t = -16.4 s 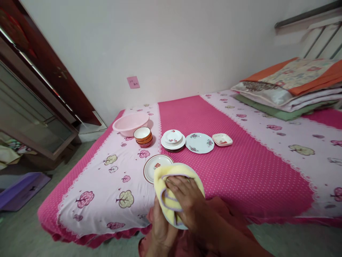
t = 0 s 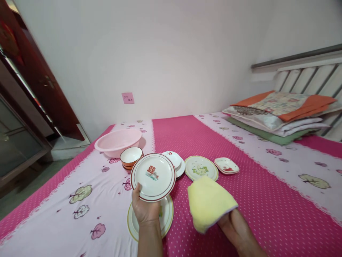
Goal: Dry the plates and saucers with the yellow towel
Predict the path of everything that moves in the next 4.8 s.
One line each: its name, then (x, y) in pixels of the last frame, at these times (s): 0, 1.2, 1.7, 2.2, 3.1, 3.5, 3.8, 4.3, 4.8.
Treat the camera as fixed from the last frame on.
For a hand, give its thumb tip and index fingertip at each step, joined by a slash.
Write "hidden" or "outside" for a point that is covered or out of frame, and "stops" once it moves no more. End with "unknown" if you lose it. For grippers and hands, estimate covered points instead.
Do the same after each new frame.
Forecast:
yellow towel: (209, 203) (227, 158) (173, 179) (183, 176) (173, 180) (190, 164) (188, 169) (178, 187) (184, 167)
red-rimmed plate with red emblem: (153, 177) (165, 178) (167, 178) (168, 178) (180, 178) (185, 183) (173, 178) (173, 178) (190, 184)
left hand: (140, 182)/(143, 172) (151, 179)/(155, 171) (155, 180)/(160, 171) (157, 180)/(161, 171) (160, 180)/(168, 171) (169, 179)/(177, 171) (156, 180)/(165, 171) (153, 181)/(169, 171) (172, 180)/(178, 171)
right hand: (221, 194)/(215, 192) (221, 167)/(224, 159) (171, 194)/(166, 182) (194, 177)/(186, 167) (178, 196)/(165, 178) (191, 176)/(187, 160) (196, 182)/(186, 166) (191, 197)/(177, 186) (195, 181)/(183, 164)

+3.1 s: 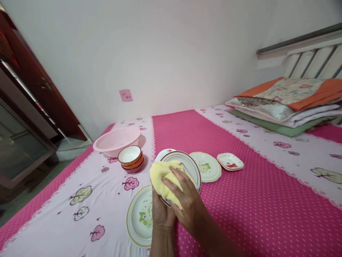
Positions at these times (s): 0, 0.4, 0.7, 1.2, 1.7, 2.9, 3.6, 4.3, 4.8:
yellow towel: (170, 181) (189, 163) (188, 168) (176, 188) (182, 166) (168, 195) (200, 164) (173, 199) (179, 168)
red-rimmed plate with red emblem: (179, 178) (184, 183) (172, 178) (172, 178) (190, 184) hidden (185, 181) (175, 179) (195, 185)
left hand: (157, 180)/(165, 171) (167, 180)/(175, 171) (154, 181)/(163, 170) (151, 181)/(166, 171) (170, 180)/(177, 171) unknown
right hand: (177, 198)/(161, 180) (191, 175)/(185, 159) (196, 181)/(186, 164) (190, 199)/(174, 187) (194, 181)/(181, 163) (184, 204)/(165, 194) (208, 176)/(198, 160) (191, 206)/(173, 198) (190, 182)/(177, 165)

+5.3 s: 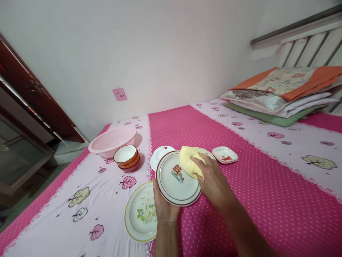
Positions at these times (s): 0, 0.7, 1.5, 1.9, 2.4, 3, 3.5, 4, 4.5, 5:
yellow towel: (192, 161) (173, 196) (186, 159) (187, 174) (167, 193) (188, 158) (190, 178) (173, 195) (183, 161) (206, 162)
red-rimmed plate with red emblem: (179, 178) (170, 176) (183, 179) (171, 176) (175, 176) (183, 178) (173, 177) (174, 176) (184, 179) (176, 176)
left hand: (157, 177)/(166, 166) (147, 180)/(168, 169) (170, 180)/(176, 172) (156, 179)/(162, 171) (151, 181)/(168, 174) (163, 178)/(173, 168) (154, 178)/(165, 168) (154, 179)/(172, 175) (165, 178)/(175, 169) (153, 179)/(161, 170)
right hand: (202, 173)/(190, 158) (192, 202)/(173, 194) (194, 171)/(184, 155) (198, 184)/(185, 170) (184, 203)/(166, 189) (196, 171)/(186, 155) (204, 186)/(188, 177) (187, 201)/(171, 189) (192, 173)/(181, 157) (206, 158)/(205, 154)

